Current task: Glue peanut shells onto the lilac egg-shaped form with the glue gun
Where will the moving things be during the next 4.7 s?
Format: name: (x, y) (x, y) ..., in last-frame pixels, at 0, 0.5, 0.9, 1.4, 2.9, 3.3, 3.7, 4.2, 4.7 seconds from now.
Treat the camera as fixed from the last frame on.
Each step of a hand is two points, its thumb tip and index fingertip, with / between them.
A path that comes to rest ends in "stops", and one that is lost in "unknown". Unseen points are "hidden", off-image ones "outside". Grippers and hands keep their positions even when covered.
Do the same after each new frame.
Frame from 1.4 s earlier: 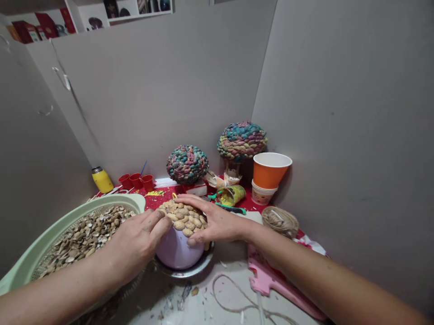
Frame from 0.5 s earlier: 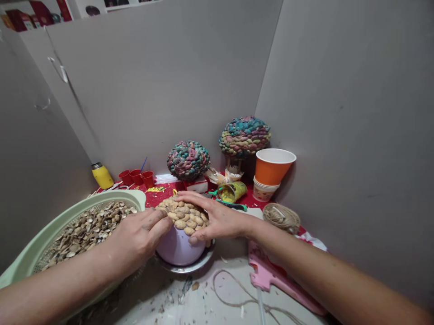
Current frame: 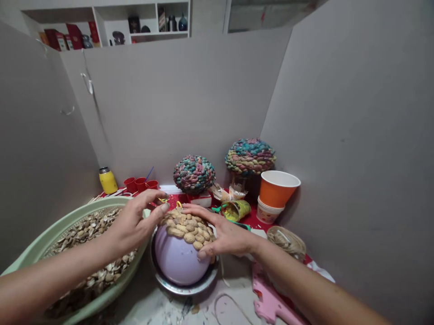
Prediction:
lilac egg-shaped form with peanut shells: (183, 249) (180, 253) (181, 262) (182, 264) (182, 263) (181, 263) (181, 263) (182, 260) (185, 259)
left hand: (168, 208)/(170, 201) (177, 220)/(186, 213) (182, 227)/(185, 216) (183, 227)/(185, 215) (182, 226)/(184, 215) (182, 226)/(184, 216) (181, 226)/(184, 216) (182, 243)/(184, 215) (182, 248)/(183, 212)
right hand: (198, 263)/(181, 214) (193, 242)/(186, 215) (181, 252)/(171, 248) (183, 250)/(175, 249) (198, 261)/(183, 254) (194, 258)/(181, 253) (190, 254)/(179, 251) (200, 250)/(193, 224) (193, 247)/(189, 217)

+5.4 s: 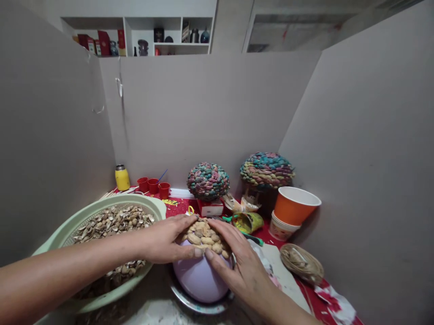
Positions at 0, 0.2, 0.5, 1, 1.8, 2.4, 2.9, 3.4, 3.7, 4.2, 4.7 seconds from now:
pink glue gun: (275, 283) (275, 283) (275, 283) (275, 283) (275, 283) (275, 283) (275, 283) (292, 314) (370, 314) (376, 294) (355, 306)
left hand: (204, 255)/(204, 223) (203, 254)/(202, 220) (202, 257)/(203, 218) (201, 256)/(201, 217) (200, 262)/(199, 217) (190, 259)/(191, 218) unknown
right hand: (209, 249)/(207, 221) (209, 249)/(207, 221) (209, 249)/(208, 221) (209, 249)/(207, 221) (211, 249)/(210, 222) (264, 255)/(260, 256) outside/(289, 318) outside/(292, 299) outside/(337, 300) (326, 277)/(317, 291) (305, 283)/(292, 291)

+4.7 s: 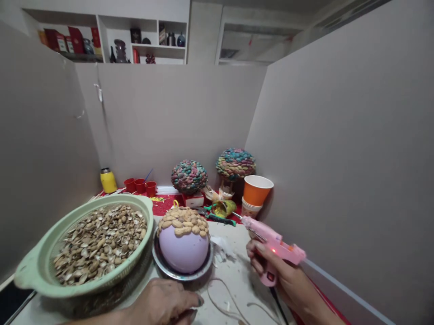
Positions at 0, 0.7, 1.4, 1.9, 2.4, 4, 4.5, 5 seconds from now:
pink glue gun: (275, 246) (268, 252) (273, 246) (272, 246) (276, 247) hidden hidden (260, 247)
left hand: (193, 311)/(199, 308) (123, 229)/(123, 211) (176, 242)/(177, 202) (180, 247)/(185, 207) (194, 239)/(180, 202) (118, 216)/(118, 215) unknown
right hand: (255, 242)/(249, 251) (252, 255)/(248, 268) (254, 253)/(251, 270) (252, 253)/(249, 268) (252, 253)/(247, 270) unknown

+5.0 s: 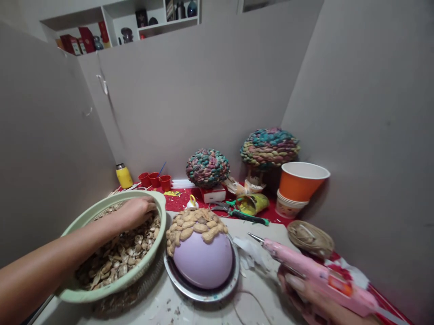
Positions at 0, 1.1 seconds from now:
left hand: (153, 213)/(157, 218) (189, 241)/(198, 234)
right hand: (283, 273)/(263, 249) (287, 275)/(284, 291)

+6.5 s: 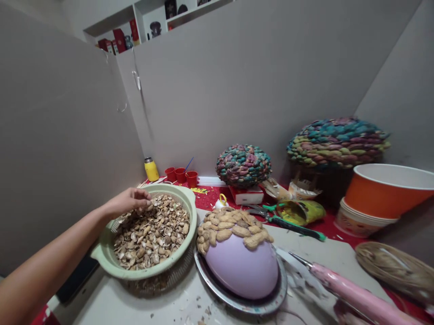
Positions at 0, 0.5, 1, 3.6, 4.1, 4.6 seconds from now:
peanut shell: hidden hidden (199, 229) (264, 279) outside outside
left hand: (155, 205)/(153, 204) (148, 199)/(147, 197) (195, 235)/(197, 227) (256, 278)/(247, 258) outside outside

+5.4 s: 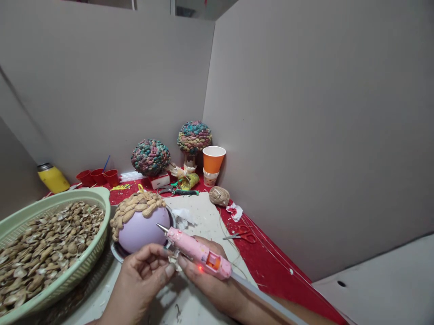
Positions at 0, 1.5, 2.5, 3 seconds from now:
pink glue gun: (199, 254) hidden (198, 205) hidden
peanut shell: (174, 260) (175, 263) (163, 242) (145, 228)
left hand: (175, 265)/(170, 260) (175, 273)/(171, 265) (159, 252)/(160, 245) (144, 235)/(141, 230)

